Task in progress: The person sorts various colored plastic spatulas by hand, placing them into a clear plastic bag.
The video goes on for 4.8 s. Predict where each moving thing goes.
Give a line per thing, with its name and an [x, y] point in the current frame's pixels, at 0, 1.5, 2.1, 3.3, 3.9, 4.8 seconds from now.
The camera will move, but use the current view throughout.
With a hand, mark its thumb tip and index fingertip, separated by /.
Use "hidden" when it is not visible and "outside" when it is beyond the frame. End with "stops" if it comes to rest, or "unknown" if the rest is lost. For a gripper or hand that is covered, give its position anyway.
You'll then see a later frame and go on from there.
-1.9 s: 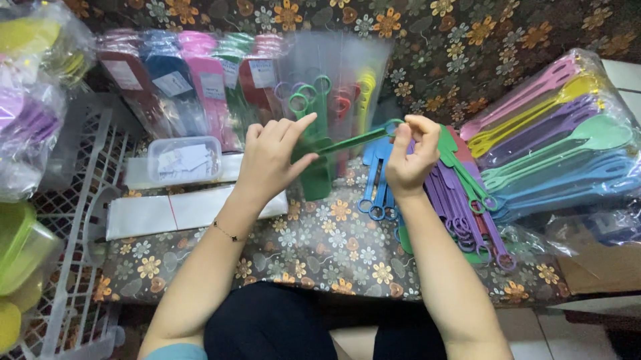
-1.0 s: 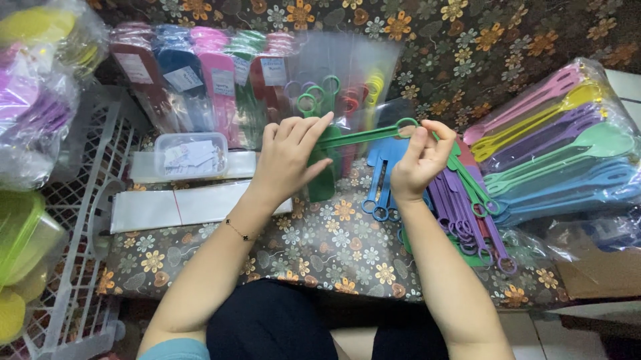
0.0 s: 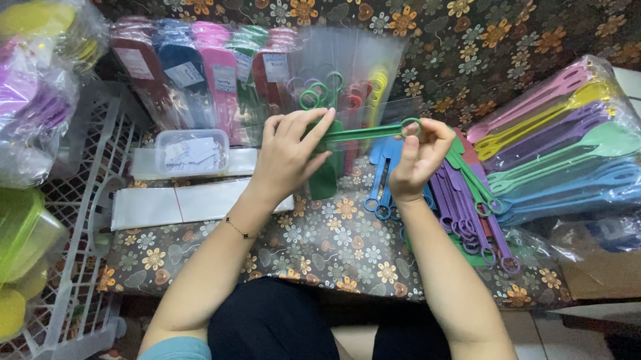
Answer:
green plastic spatula: [351, 135] [329, 142] [326, 141] [306, 148] [295, 143] [327, 127]
clear plastic sleeve: [351, 129] [345, 135] [347, 136] [329, 145] [290, 128] [326, 106]
bagged green spatulas: [319, 155] [319, 155] [319, 155] [319, 155] [319, 155] [334, 139]
left hand: [324, 152]/[333, 113] [319, 150]/[325, 119] [320, 148]/[323, 130] [321, 142]/[321, 137] [264, 109]/[246, 82] [317, 169]/[315, 141]
right hand: [416, 137]/[425, 126] [425, 133]/[400, 139] [403, 129]/[396, 139] [348, 150]/[347, 152] [323, 170]/[326, 165] [350, 148]/[352, 152]

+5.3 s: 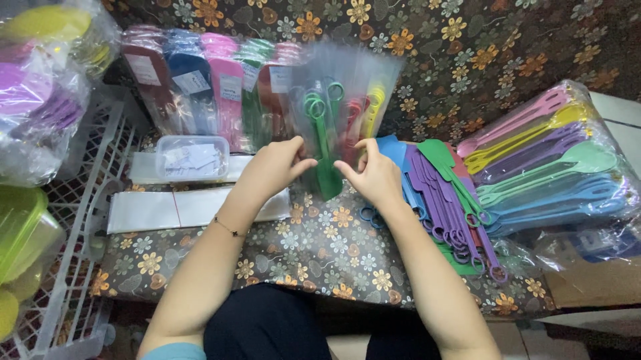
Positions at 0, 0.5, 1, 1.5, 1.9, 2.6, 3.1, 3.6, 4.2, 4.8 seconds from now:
green plastic spatula: [324, 150] [329, 140] [338, 140] stops
clear plastic sleeve: [319, 130] [328, 122] [341, 123] [352, 122] [346, 120] stops
clear plastic sleeve: hidden hidden hidden hidden hidden hidden hidden hidden [275, 203] [309, 180]
left hand: [313, 165]/[301, 161] [309, 159]/[302, 157] [282, 208]/[281, 192] [301, 150]/[291, 163] [294, 138]/[284, 154] [271, 206]/[270, 192] [273, 177]/[271, 179] [308, 185]/[308, 176] [286, 206]/[290, 190] [312, 172]/[323, 146]
right hand: [339, 166]/[357, 151] [326, 170]/[346, 162] [332, 166]/[351, 158] [337, 164]/[353, 163] [341, 160]/[374, 125] [351, 154]/[372, 125] [353, 152]/[362, 130] [315, 193]/[320, 185] [321, 180]/[321, 182] [311, 189]/[321, 181]

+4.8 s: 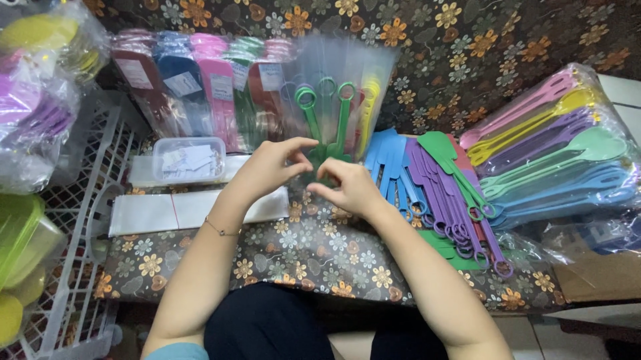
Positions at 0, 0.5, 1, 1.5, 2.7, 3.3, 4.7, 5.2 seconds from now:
green plastic spatula: [458, 172] [458, 172] [443, 161] [425, 143] [412, 151] [408, 152] [362, 148] [376, 129]
clear plastic sleeve: [306, 178] [321, 167] [313, 172] [315, 172] [320, 172] [317, 174] [307, 166] [306, 161]
left hand: [308, 170]/[318, 144] [316, 168]/[315, 161] [314, 167]/[313, 169] [313, 167]/[310, 174] [316, 169]/[310, 174] [317, 168]/[315, 172] [316, 158]/[316, 156] [316, 149]/[315, 138]
right hand: [309, 187]/[318, 179] [341, 150]/[340, 155] [431, 163]/[439, 149] [416, 137]/[422, 125] [400, 135]/[396, 133] [388, 138]/[386, 140] [377, 136]/[375, 114] [405, 131]/[449, 106]

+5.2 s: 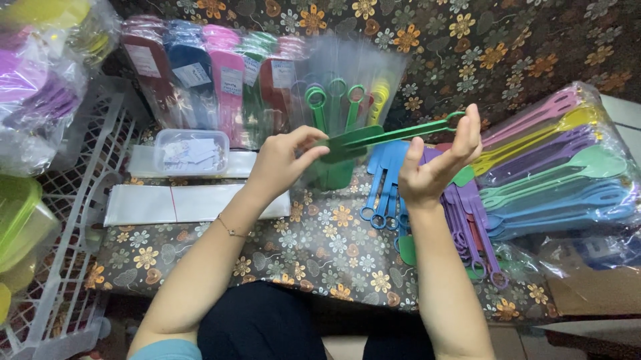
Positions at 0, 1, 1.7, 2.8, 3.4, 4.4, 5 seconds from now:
green plastic spatula: [393, 135] [364, 159] [369, 154] [379, 147] [372, 144] [339, 144] [333, 146]
clear plastic sleeve: [316, 162] [315, 174] [309, 172] [311, 154] [316, 145] [330, 145] [326, 149]
left hand: [326, 150]/[326, 139] [331, 163]/[329, 154] [324, 151]/[333, 148] [336, 165]/[336, 124] [337, 160]/[334, 119] [338, 159]/[338, 125] [341, 158]/[341, 127]
right hand: [418, 138]/[465, 117] [414, 134]/[411, 124] [414, 150]/[420, 143] [449, 142]/[453, 139] [440, 145]/[445, 143] [401, 145]/[404, 148] [397, 144]/[400, 147]

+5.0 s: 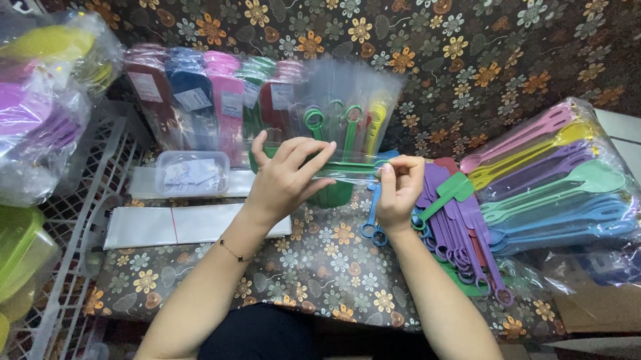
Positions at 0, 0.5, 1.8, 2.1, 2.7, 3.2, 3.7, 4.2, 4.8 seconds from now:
green plastic spatula: [325, 165] [324, 165] [324, 164] [330, 168] [328, 164] [337, 162] [333, 165] [340, 162] [350, 144]
clear plastic sleeve: [319, 168] [319, 166] [317, 166] [324, 170] [321, 167] [319, 161] [311, 162] [312, 159] [290, 136]
left hand: [334, 177]/[332, 147] [331, 178]/[333, 149] [331, 179]/[338, 146] [334, 181]/[340, 150] [332, 178]/[341, 149] [338, 181]/[340, 147] [335, 175]/[336, 146] [332, 172]/[333, 149] [264, 135]/[214, 126]
right hand: [389, 163]/[391, 165] [384, 163]/[386, 162] [385, 161]/[386, 159] [388, 160]/[389, 159] [389, 160]/[390, 159] [398, 159]/[398, 157] [397, 160]/[397, 157] [400, 161]/[400, 157] [419, 157]/[422, 154]

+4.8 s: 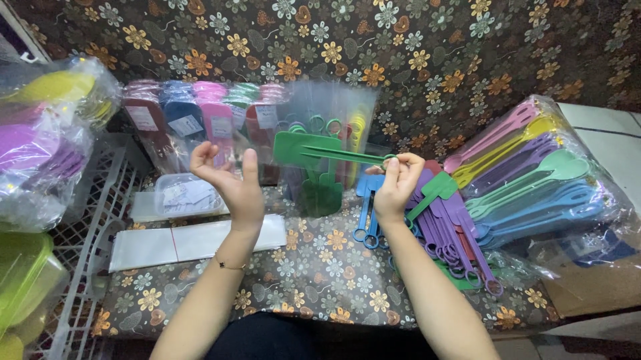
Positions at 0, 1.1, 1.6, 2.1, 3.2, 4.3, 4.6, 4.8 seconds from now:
green plastic spatula: [334, 154] [305, 152] [295, 153] [272, 155] [296, 195] [314, 180] stops
clear plastic sleeve: [275, 151] [283, 149] [289, 152] [279, 156] [313, 190] [312, 162] [310, 157] [310, 157]
left hand: [250, 152]/[204, 148] [269, 146]/[264, 144] [281, 152]/[279, 149] [303, 165]/[301, 161] [314, 194]/[315, 172] [302, 179]/[302, 175] [301, 176]/[302, 169] [294, 173]/[295, 164]
right hand: [397, 160]/[400, 157] [379, 160]/[374, 163] [384, 162]/[363, 158] [361, 169]/[342, 164] [365, 172]/[359, 178] [321, 189]/[335, 156] stops

